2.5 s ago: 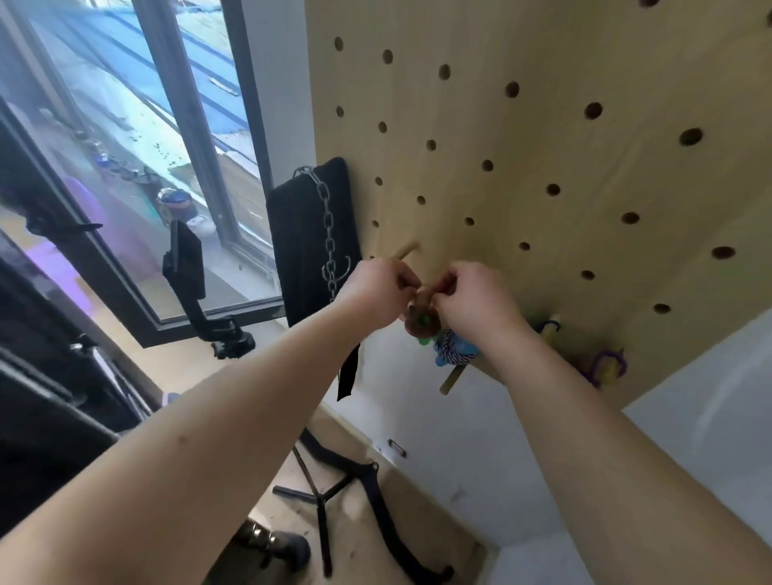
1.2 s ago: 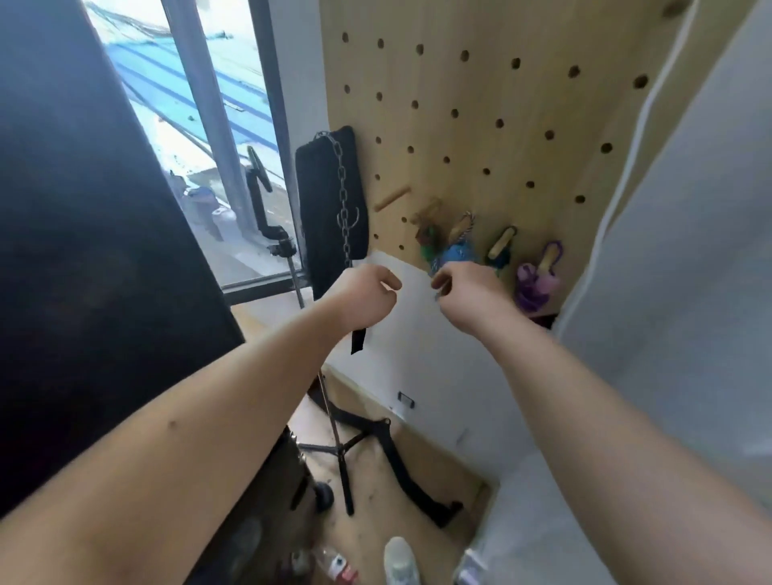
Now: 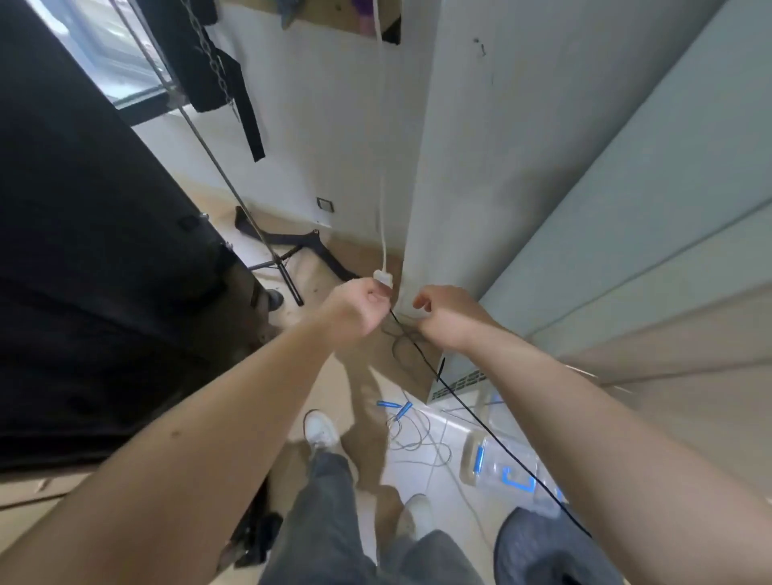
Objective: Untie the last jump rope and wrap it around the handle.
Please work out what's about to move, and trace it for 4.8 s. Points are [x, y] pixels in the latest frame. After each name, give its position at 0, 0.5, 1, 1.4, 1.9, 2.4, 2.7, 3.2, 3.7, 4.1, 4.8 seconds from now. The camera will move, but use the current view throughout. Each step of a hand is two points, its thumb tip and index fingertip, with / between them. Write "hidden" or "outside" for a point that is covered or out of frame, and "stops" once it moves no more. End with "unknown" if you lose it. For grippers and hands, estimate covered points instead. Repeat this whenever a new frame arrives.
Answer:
yellow jump rope with blue handles: [408, 427] [408, 427] [408, 427] [378, 424] [374, 444] [378, 480] [387, 495] [394, 488] [400, 502] [397, 531] [389, 513]
left hand: [382, 298]/[391, 296] [379, 387]/[385, 382] [376, 423]/[380, 422] [384, 436]/[386, 429] [379, 448]/[383, 444] [389, 445]/[383, 415] [394, 444]/[384, 419] [402, 442]/[400, 446] [397, 447]/[402, 439] [407, 457]/[405, 458] [390, 446]/[391, 444]
right hand: [417, 319]/[416, 309] [407, 401]/[405, 387] [399, 433]/[399, 433] [387, 432]/[385, 435] [384, 436]/[383, 436] [384, 425]/[393, 429] [390, 424]/[398, 437] [404, 442]/[398, 432] [439, 445]/[436, 438] [402, 470]/[409, 456] [442, 445]/[438, 453]

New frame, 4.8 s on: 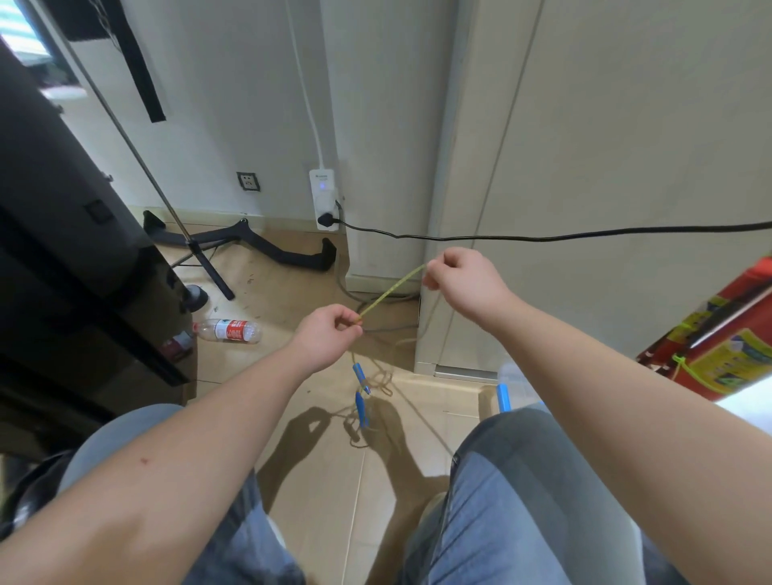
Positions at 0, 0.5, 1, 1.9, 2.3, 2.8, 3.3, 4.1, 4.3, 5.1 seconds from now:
yellow jump rope with blue handles: [368, 362] [399, 386] [419, 368] [381, 389] [385, 379] [372, 383] [356, 389] [361, 348] [361, 334] [384, 266]
left hand: [360, 328]/[360, 325] [379, 263]/[386, 258] [404, 349]/[410, 369] [373, 338]/[388, 340] [349, 360]/[346, 369] [330, 366]/[333, 375] [298, 384]/[299, 374] [335, 343]/[342, 351] [337, 318]/[349, 329] [375, 259]/[386, 266]
right hand: [436, 264]/[434, 281] [384, 352]/[386, 346] [421, 243]/[411, 270] [385, 339]/[401, 347] [405, 332]/[410, 340] [378, 368]/[382, 371] [357, 376]/[368, 371] [366, 336]/[367, 337] [365, 327]/[362, 327] [383, 281]/[378, 276]

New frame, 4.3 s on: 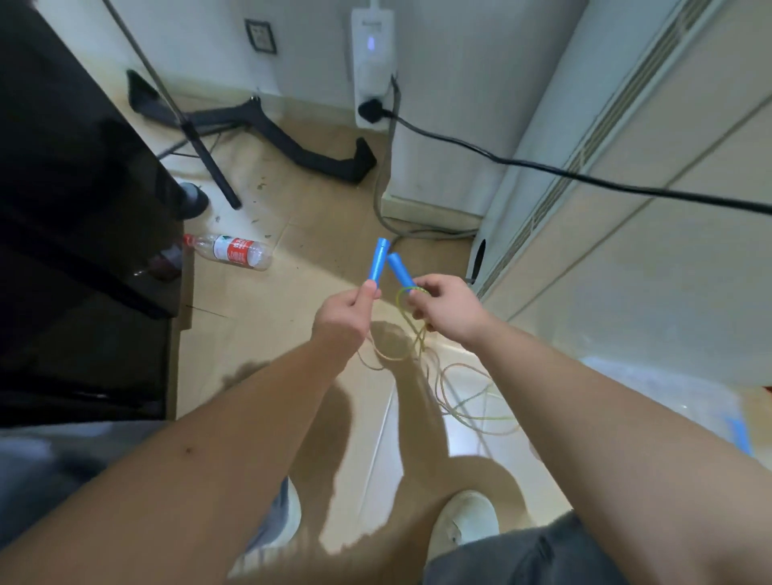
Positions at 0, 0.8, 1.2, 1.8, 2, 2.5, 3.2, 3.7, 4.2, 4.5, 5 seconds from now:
yellow jump rope with blue handles: [401, 302] [487, 228] [561, 223] [570, 298] [584, 306] [610, 300] [656, 313] [615, 296] [571, 420] [607, 383] [633, 415]
left hand: [370, 276]/[385, 294] [473, 213]/[488, 227] [538, 258]/[576, 247] [576, 314]/[572, 331] [531, 311]/[565, 273] [559, 346]/[604, 308] [567, 315]/[592, 255] [543, 292]/[547, 321] [660, 434]/[618, 401] [607, 338]/[576, 390] [690, 439]/[591, 440]
right hand: [408, 292]/[403, 290] [483, 265]/[468, 246] [587, 198]/[568, 214] [607, 296]/[609, 258] [654, 318]/[635, 292] [677, 319]/[646, 289] [658, 331]/[670, 352] [609, 349]/[653, 381] [622, 400]/[618, 390] [612, 407]/[663, 415] [673, 409]/[643, 405]

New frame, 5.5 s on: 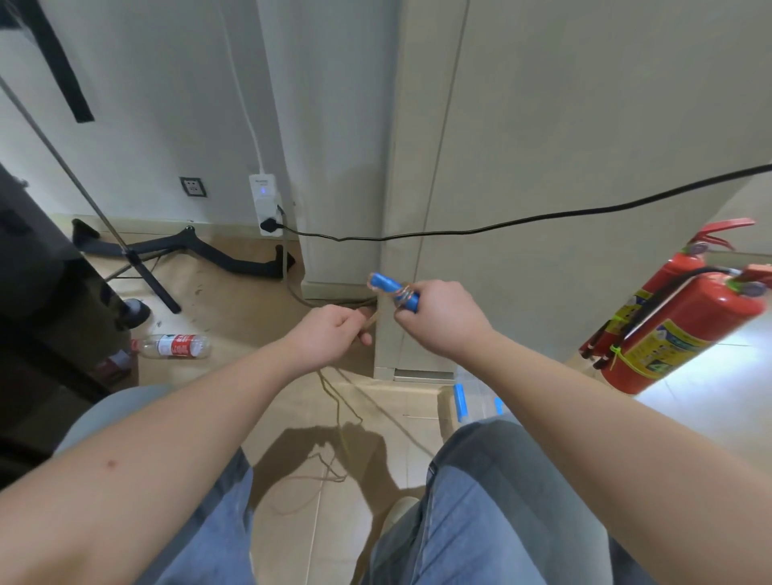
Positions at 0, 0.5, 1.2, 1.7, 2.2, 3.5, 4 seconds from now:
yellow jump rope with blue handles: [398, 293] [378, 369] [348, 378] [390, 305] [368, 332] [357, 356] [382, 296]
left hand: [367, 305]/[368, 342] [405, 298]/[405, 276] [381, 326]/[334, 330] [365, 312]/[337, 344] [365, 308]/[348, 346] [390, 308]/[339, 325] [359, 309]/[349, 354]
right hand: [401, 308]/[405, 314] [390, 364]/[405, 362] [360, 376]/[379, 375] [403, 314]/[409, 320] [371, 348]/[384, 350] [388, 355]/[382, 354] [397, 315]/[402, 319]

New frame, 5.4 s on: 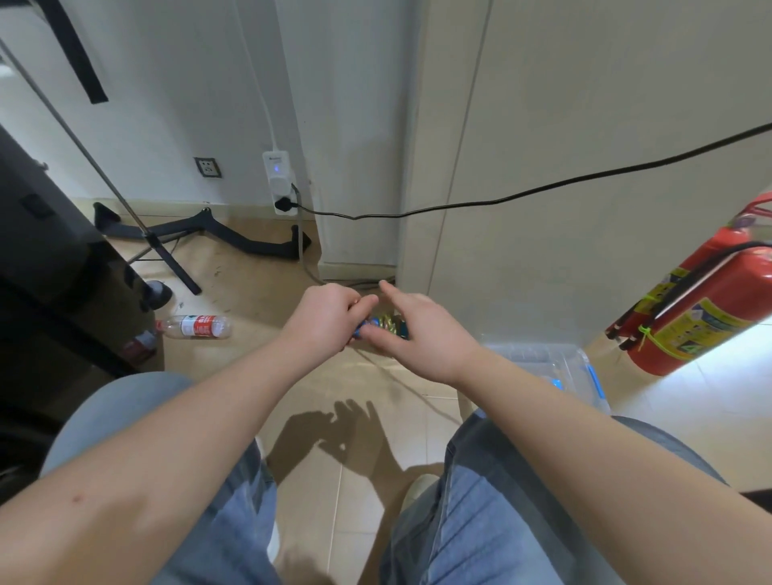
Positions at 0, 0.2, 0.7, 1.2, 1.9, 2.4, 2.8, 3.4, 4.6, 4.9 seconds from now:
yellow jump rope with blue handles: [385, 326] [372, 322] [384, 335] [385, 334] [388, 336] [368, 346] [376, 341] [383, 336] [392, 346] [379, 355]
left hand: [371, 292]/[356, 327] [363, 278]/[368, 308] [368, 310]/[372, 309] [372, 306]/[376, 302] [375, 307]/[376, 301] [359, 313]/[368, 310] [370, 316]/[372, 305] [368, 312]/[378, 300] [385, 328]/[385, 309] [366, 326]/[369, 319]
right hand: [360, 329]/[383, 277] [376, 311]/[376, 285] [386, 308]/[383, 298] [395, 303]/[395, 303] [398, 302]/[390, 289] [384, 311]/[371, 294] [381, 319]/[386, 321] [392, 313]/[388, 315] [393, 319]/[389, 305] [384, 338]/[373, 311]

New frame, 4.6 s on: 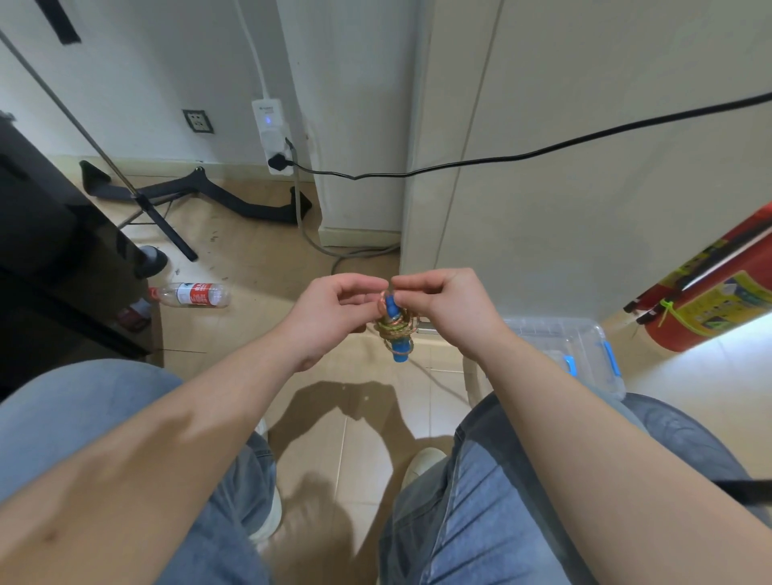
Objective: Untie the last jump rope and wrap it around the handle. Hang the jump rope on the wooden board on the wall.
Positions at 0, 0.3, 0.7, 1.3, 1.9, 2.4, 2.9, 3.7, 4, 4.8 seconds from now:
yellow jump rope with blue handles: [394, 326] [379, 335] [397, 337] [397, 347] [367, 297] [306, 229] outside hidden outside outside
left hand: [386, 305]/[387, 283] [365, 303]/[369, 295] [352, 283]/[362, 287] [350, 280]/[361, 287] [343, 244]/[358, 245] [301, 206]/[303, 197] outside unknown
right hand: [396, 295]/[392, 279] [385, 317]/[374, 286] [383, 326]/[380, 314] [381, 320]/[361, 320] [370, 268]/[363, 268] [308, 206]/[311, 210] outside unknown

